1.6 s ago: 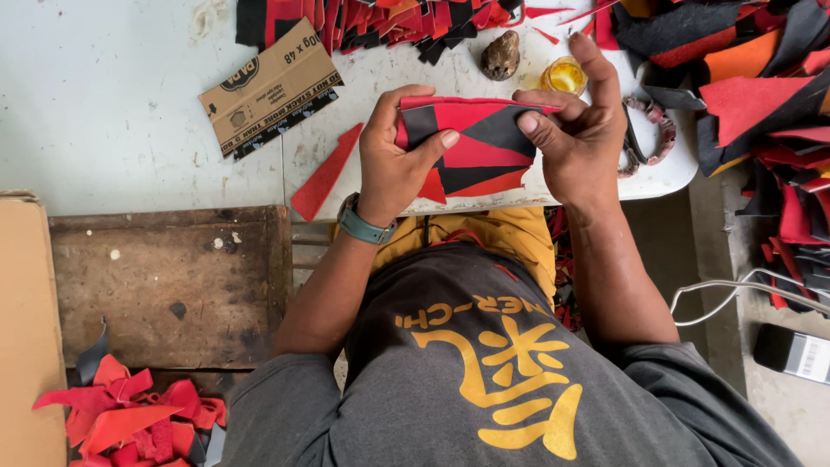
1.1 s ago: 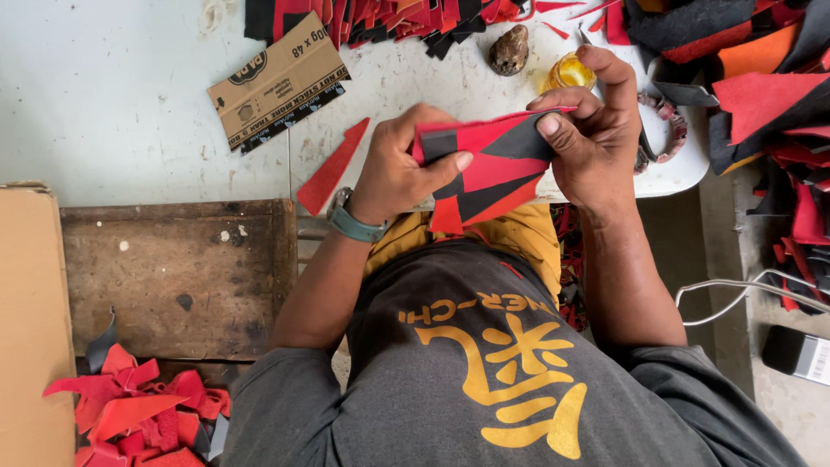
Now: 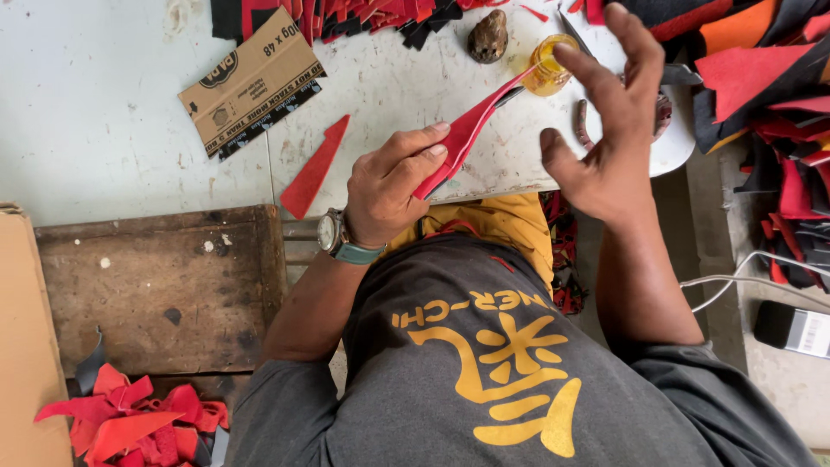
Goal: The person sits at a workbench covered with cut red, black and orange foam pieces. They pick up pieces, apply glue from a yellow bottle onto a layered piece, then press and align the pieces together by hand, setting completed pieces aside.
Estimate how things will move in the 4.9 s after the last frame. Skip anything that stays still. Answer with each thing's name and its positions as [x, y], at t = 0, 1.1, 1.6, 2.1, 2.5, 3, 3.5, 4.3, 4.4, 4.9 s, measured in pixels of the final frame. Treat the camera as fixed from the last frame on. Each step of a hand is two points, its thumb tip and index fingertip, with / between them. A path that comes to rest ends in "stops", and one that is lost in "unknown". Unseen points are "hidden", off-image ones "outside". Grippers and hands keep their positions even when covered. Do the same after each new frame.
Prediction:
red and black patchwork piece with triangle pattern: [463, 136] [459, 136] [429, 114] [451, 121] [452, 120] [409, 159] [431, 189] [410, 196] [400, 194] [409, 186]
left hand: [436, 162]/[441, 149] [429, 162]/[433, 151] [398, 131]/[392, 113] [415, 134]/[419, 114] [412, 143]/[419, 117] [402, 125]/[408, 110] [439, 159]/[449, 142] [415, 173]/[426, 152] [407, 174]/[419, 154] [412, 166]/[422, 153]
right hand: [541, 148]/[552, 69] [513, 159]/[517, 105] [540, 93]/[545, 64] [479, 196]/[453, 133] [453, 208]/[430, 165] [557, 100]/[556, 65] [505, 171]/[480, 119] [550, 133]/[542, 86] [578, 99]/[573, 58] [558, 99]/[553, 70]

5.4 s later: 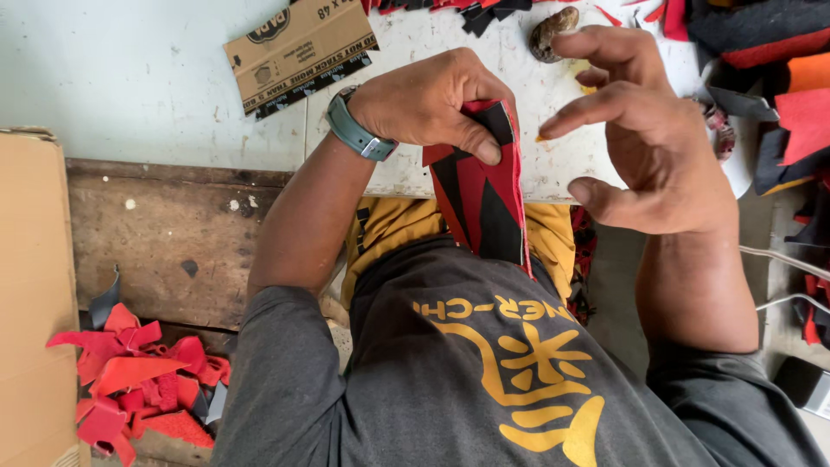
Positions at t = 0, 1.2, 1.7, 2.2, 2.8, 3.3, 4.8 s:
red and black patchwork piece with triangle pattern: [480, 184] [464, 183] [464, 185] [467, 197] [461, 201] [459, 199] [453, 143]
left hand: [495, 170]/[504, 148] [473, 152]/[479, 127] [468, 149]/[478, 121] [470, 168]/[483, 140] [475, 175]/[484, 150] [473, 169]/[476, 141] [453, 97]/[457, 65]
right hand: [581, 193]/[566, 140] [563, 255]/[542, 197] [562, 278]/[535, 198] [537, 229]/[520, 132] [556, 216]/[514, 132] [544, 228]/[503, 146] [548, 327]/[528, 225]

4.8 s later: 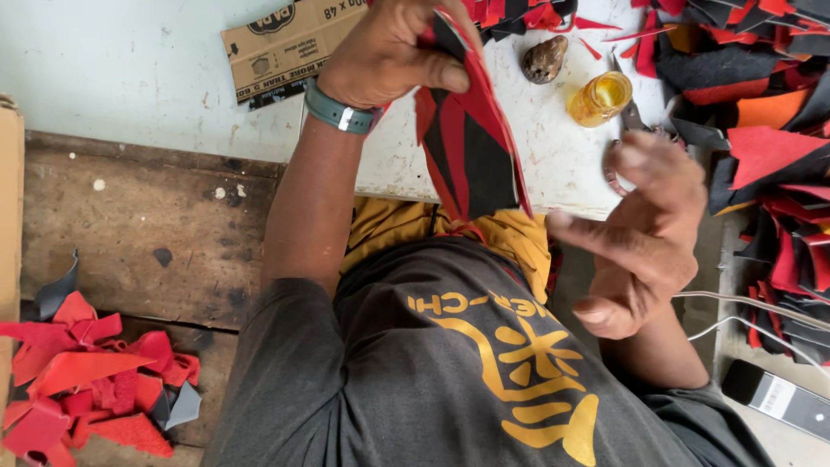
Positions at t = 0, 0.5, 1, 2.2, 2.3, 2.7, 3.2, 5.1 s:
red and black patchwork piece with triangle pattern: [469, 136] [481, 152] [480, 142] [513, 146] [516, 147] [510, 120] [498, 177] hidden
printed cardboard piece: [288, 47] [288, 47] [288, 47] [288, 47] [288, 47] [288, 47] [288, 47] outside
left hand: [475, 91]/[480, 63] [478, 113]/[481, 93] [468, 100]/[470, 78] [505, 107]/[498, 88] [508, 108]/[498, 91] [480, 90]/[474, 63] [493, 142]/[502, 119] unknown
right hand: [565, 303]/[546, 209] [539, 256]/[531, 173] [526, 269]/[543, 206] [535, 200]/[564, 155] [534, 203]/[563, 148] [550, 215]/[571, 179] [570, 230]/[542, 156] [504, 35]/outside

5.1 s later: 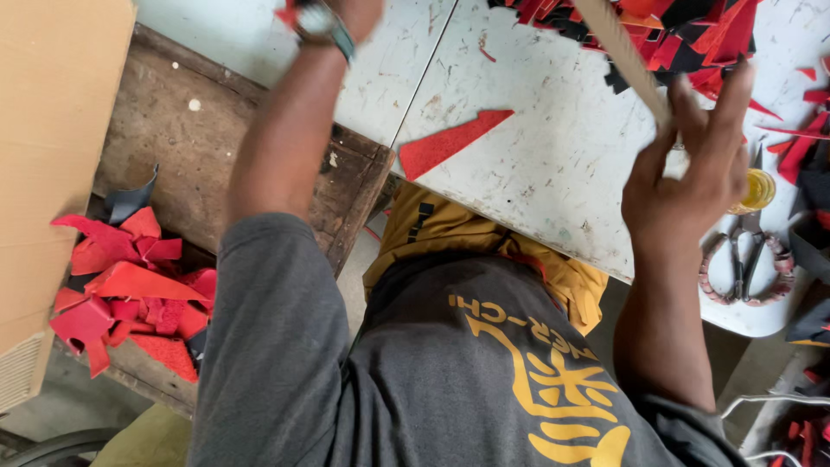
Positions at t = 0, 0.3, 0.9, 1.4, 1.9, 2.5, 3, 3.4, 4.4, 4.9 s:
red, black and orange patchwork piece: hidden hidden hidden hidden outside outside [628, 98] [555, 182] [560, 191] [559, 194]
printed cardboard piece: [622, 54] [607, 150] [606, 174] [611, 173] [608, 149] [609, 127] stops
long red triangular scrap: [447, 144] [447, 144] [466, 113] [229, 193] [207, 189] stops
right hand: [674, 132]/[736, 85] [649, 218]/[694, 189] [602, 239]/[637, 188] [583, 243]/[609, 191] [582, 227]/[606, 174] [578, 226]/[604, 175] [648, 168]/[777, 125] [600, 190]/[675, 136] [611, 187]/[683, 135] [622, 191]/[691, 148]

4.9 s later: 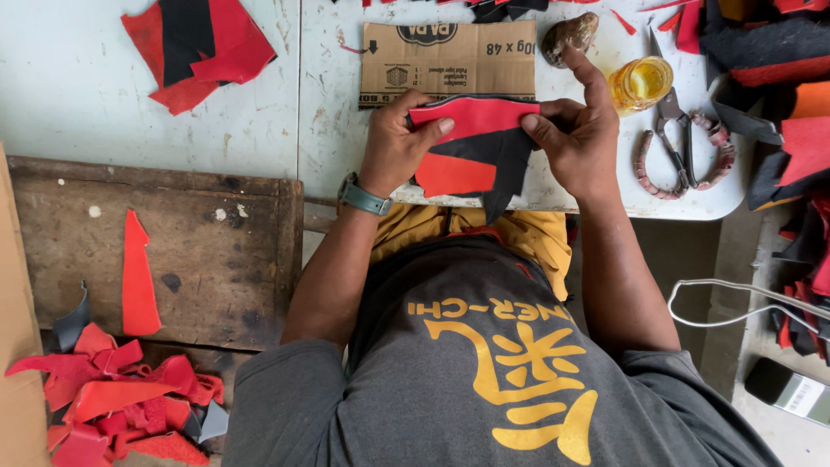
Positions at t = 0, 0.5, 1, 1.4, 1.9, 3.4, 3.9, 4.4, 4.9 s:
red, black and orange patchwork piece: [472, 148] [476, 154] [497, 156] [490, 155] [488, 204] [422, 148] stops
glass glue bottle: hidden hidden hidden hidden hidden hidden [632, 1] [536, 70] [548, 1]
left hand: [454, 125]/[442, 112] [456, 122]/[449, 106] [483, 130]/[479, 115] [484, 129]/[472, 106] [486, 192]/[492, 158] [611, 14]/outside [631, 40]/outside [541, 106]/[588, 43] [615, 25]/[638, 13]
right hand: [529, 120]/[573, 51] [624, 128]/[638, 93] [616, 161]/[655, 93] [522, 184]/[537, 116] [533, 223]/[494, 148] unknown

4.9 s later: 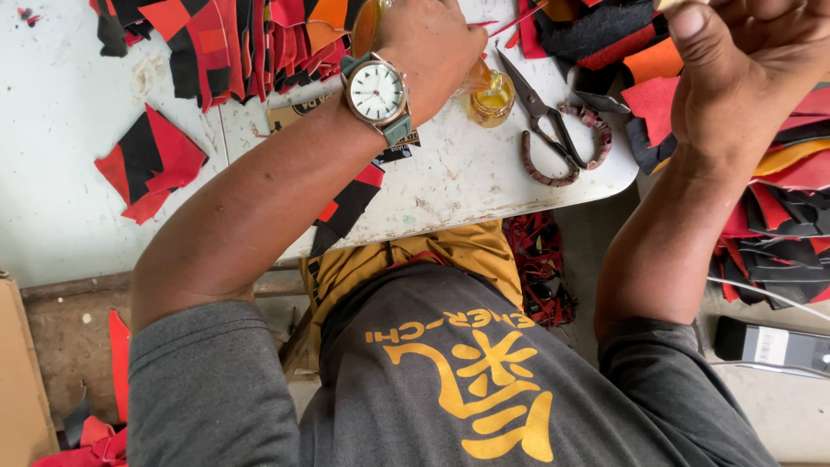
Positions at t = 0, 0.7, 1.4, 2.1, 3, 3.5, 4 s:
glass glue bottle: [415, 45] [417, 36] [415, 29] [414, 18] [439, 46] [448, 40] [444, 35]
small cork stopper: [677, 4] outside [660, 2] [620, 8] [565, 33] [539, 34] [523, 33]
left hand: [446, 50]/[461, 35] [454, 45]/[470, 29] [452, 44]/[459, 35] [455, 44]/outside [423, 35]/[462, 4] [428, 66]/outside [426, 46]/outside
right hand: [686, 18]/outside [667, 26]/outside [659, 36]/outside [624, 31]/outside [572, 57]/outside [539, 56]/outside [520, 51]/outside

